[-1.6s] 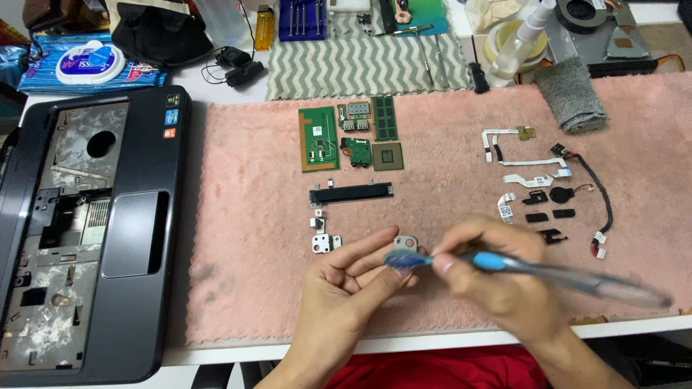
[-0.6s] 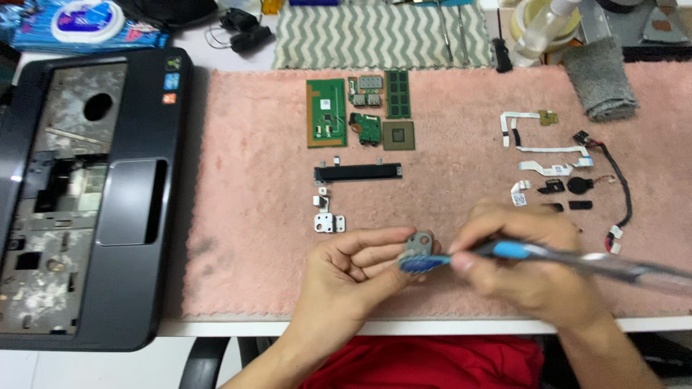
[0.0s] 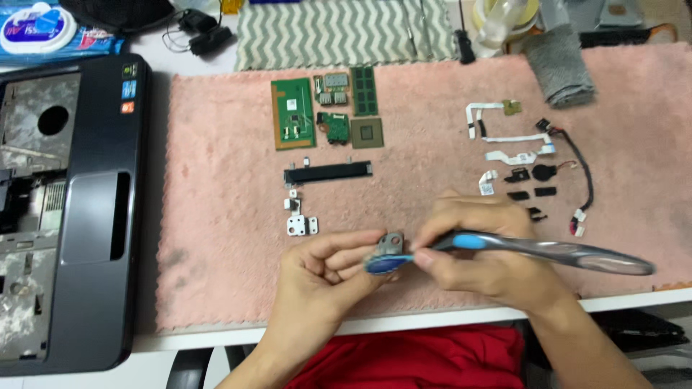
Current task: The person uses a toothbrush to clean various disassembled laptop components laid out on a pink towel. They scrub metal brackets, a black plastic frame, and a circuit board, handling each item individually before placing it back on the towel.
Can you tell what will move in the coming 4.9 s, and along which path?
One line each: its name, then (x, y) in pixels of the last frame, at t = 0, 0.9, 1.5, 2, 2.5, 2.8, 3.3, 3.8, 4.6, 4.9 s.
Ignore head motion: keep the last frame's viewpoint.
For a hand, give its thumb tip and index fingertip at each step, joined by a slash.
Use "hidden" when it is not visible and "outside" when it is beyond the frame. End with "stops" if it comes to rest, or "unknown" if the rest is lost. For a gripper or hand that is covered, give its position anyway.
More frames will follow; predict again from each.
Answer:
blue and gray toothbrush: (506, 244) (517, 225) (561, 255) (581, 247) (572, 263) (580, 245) (551, 243) (532, 241) (548, 251) (533, 260)
small metal bracket: (390, 245) (394, 232) (397, 264) (413, 249) (404, 254) (401, 247) (395, 238) (395, 233) (393, 252) (390, 249)
left hand: (386, 272)/(384, 236) (390, 257)/(387, 221) (396, 294)/(387, 242) (412, 280)/(406, 227) (399, 282)/(391, 234) (403, 277)/(388, 234) (399, 270)/(388, 223) (399, 268)/(388, 217) (396, 285)/(382, 241) (391, 279)/(382, 238)
right hand: (414, 254)/(417, 251) (427, 234)/(428, 232) (456, 249)/(457, 250) (461, 242)/(466, 238) (453, 252)/(455, 256) (465, 243)/(470, 238) (444, 245)/(449, 246) (431, 242)/(438, 245) (452, 256)/(452, 250) (434, 261)/(433, 256)

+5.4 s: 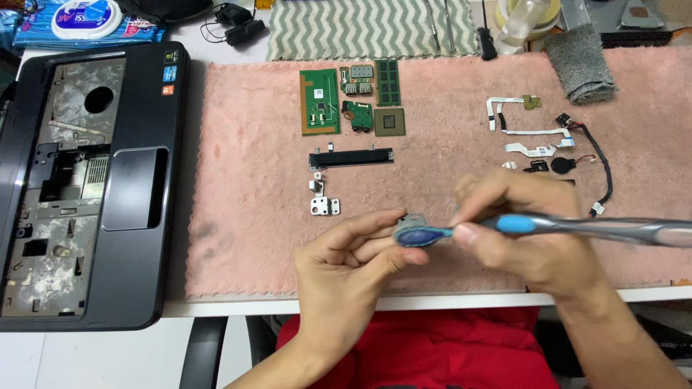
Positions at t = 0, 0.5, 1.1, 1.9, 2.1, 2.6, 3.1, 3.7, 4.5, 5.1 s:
blue and gray toothbrush: (554, 225) (580, 198) (549, 220) (574, 204) (599, 193) (591, 204) (574, 216) (575, 220) (581, 219) (574, 220)
small metal bracket: (411, 226) (400, 206) (421, 231) (425, 235) (418, 234) (407, 222) (407, 212) (429, 236) (425, 253) (442, 278)
left hand: (416, 251)/(403, 215) (402, 229)/(393, 200) (411, 230)/(415, 222) (414, 243)/(431, 212) (407, 238)/(425, 207) (401, 233)/(427, 199) (400, 228)/(414, 193) (428, 264)/(437, 212) (418, 255)/(457, 227) (435, 270)/(457, 314)
right hand: (457, 233)/(460, 228) (492, 184)/(498, 183) (454, 241)/(455, 238) (475, 231)/(476, 225) (499, 208)/(503, 210) (494, 201)/(497, 199) (477, 209)/(481, 203) (481, 229)/(482, 225) (483, 233)/(489, 230) (485, 265)/(492, 258)

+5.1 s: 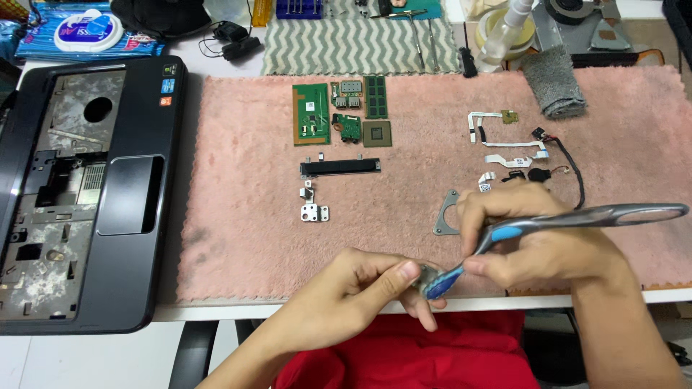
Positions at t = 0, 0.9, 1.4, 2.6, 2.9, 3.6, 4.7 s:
blue and gray toothbrush: (546, 223) (530, 231) (530, 234) (532, 232) (529, 218) (550, 224) (544, 235)
small metal bracket: (425, 277) (422, 282) (426, 283) (427, 273) (421, 269) (414, 280) (409, 280)
left hand: (418, 269)/(439, 312) (422, 280)/(435, 322) (424, 275)/(444, 311) (423, 260)/(458, 273) (417, 254)/(442, 290) (409, 262)/(432, 306) (406, 261)/(436, 278)
right hand: (466, 266)/(473, 259) (450, 275)/(472, 262) (449, 281)/(476, 264) (456, 276)/(473, 264) (454, 263)/(466, 250) (462, 267)/(477, 254) (463, 273)/(462, 255)

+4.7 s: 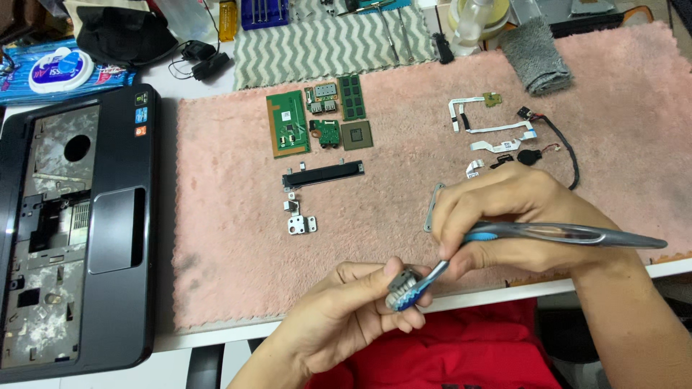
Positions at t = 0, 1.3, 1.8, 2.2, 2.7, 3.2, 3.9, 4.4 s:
blue and gray toothbrush: (524, 231) (572, 126) (605, 139) (652, 121) (676, 118) (652, 121) (502, 159) (486, 157)
small metal bracket: (402, 284) (397, 258) (383, 223) (414, 190) (441, 163) (436, 167) stops
left hand: (394, 267)/(428, 280) (382, 248)/(416, 255) (388, 237)/(391, 197) (431, 209)/(426, 177) (445, 175)/(456, 146) (382, 173)/(382, 149) (302, 241)/(295, 217) (302, 243)/(296, 217)
right hand: (445, 279)/(443, 260) (501, 136)/(498, 141) (522, 134)/(519, 127) (568, 108)/(558, 95) (591, 107)/(577, 90) (564, 118)/(557, 107) (456, 139)/(458, 132) (442, 147)/(447, 144)

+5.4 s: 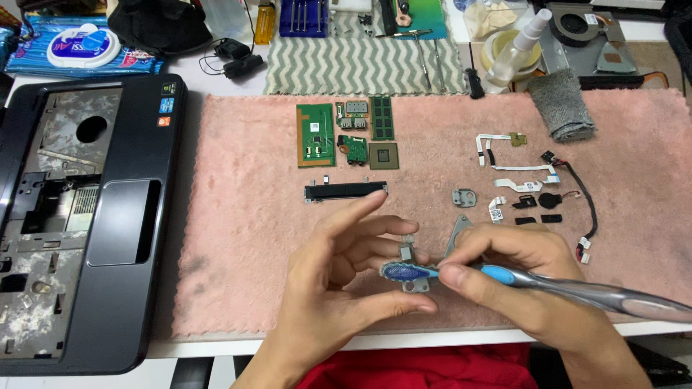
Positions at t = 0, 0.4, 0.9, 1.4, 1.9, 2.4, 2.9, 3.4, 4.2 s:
blue and gray toothbrush: (535, 282) (555, 265) (548, 272) (538, 274) (536, 269) (531, 275) (552, 267) (542, 275) (530, 263)
long metal hinge bracket: (411, 268) (418, 278) (423, 288) (419, 293) (417, 294) (422, 282) (412, 278) (411, 282) (395, 282)
left hand: (423, 320)/(381, 199) (425, 321)/(390, 208) (424, 322)/(407, 236) (419, 313)/(411, 239) (422, 321)/(402, 230) (430, 318)/(406, 215) (424, 314)/(394, 211) (428, 319)/(367, 218) (403, 328)/(355, 214)
right hand: (445, 273)/(450, 280) (465, 276)/(482, 263) (461, 290)/(483, 280) (453, 295)/(476, 282) (451, 290)/(475, 281) (444, 289)/(469, 283) (467, 276)/(491, 273) (456, 288)/(486, 280) (455, 281)/(476, 274)

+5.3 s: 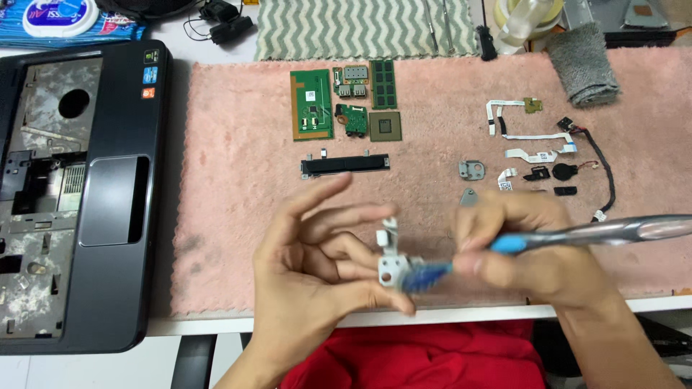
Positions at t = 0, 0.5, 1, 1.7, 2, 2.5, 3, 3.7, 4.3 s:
blue and gray toothbrush: (544, 239) (554, 244) (561, 230) (562, 231) (566, 234) (579, 235) (576, 240) (559, 237) (563, 228)
long metal hinge bracket: (394, 258) (378, 236) (409, 256) (421, 286) (426, 301) (434, 303) (419, 268) (429, 277) (425, 278)
left hand: (399, 302)/(345, 180) (401, 281)/(324, 180) (415, 294)/(372, 192) (419, 334)/(396, 185) (419, 344)/(404, 197) (428, 345)/(402, 189) (423, 313)/(377, 163) (422, 313)/(413, 201) (416, 313)/(414, 210)
right hand: (463, 268)/(485, 255) (461, 246)/(492, 249) (468, 245)/(491, 238) (463, 263)/(478, 243) (470, 269)/(485, 250) (490, 267)/(510, 250) (479, 257)/(504, 244) (471, 269)/(487, 253) (480, 265)/(496, 241)

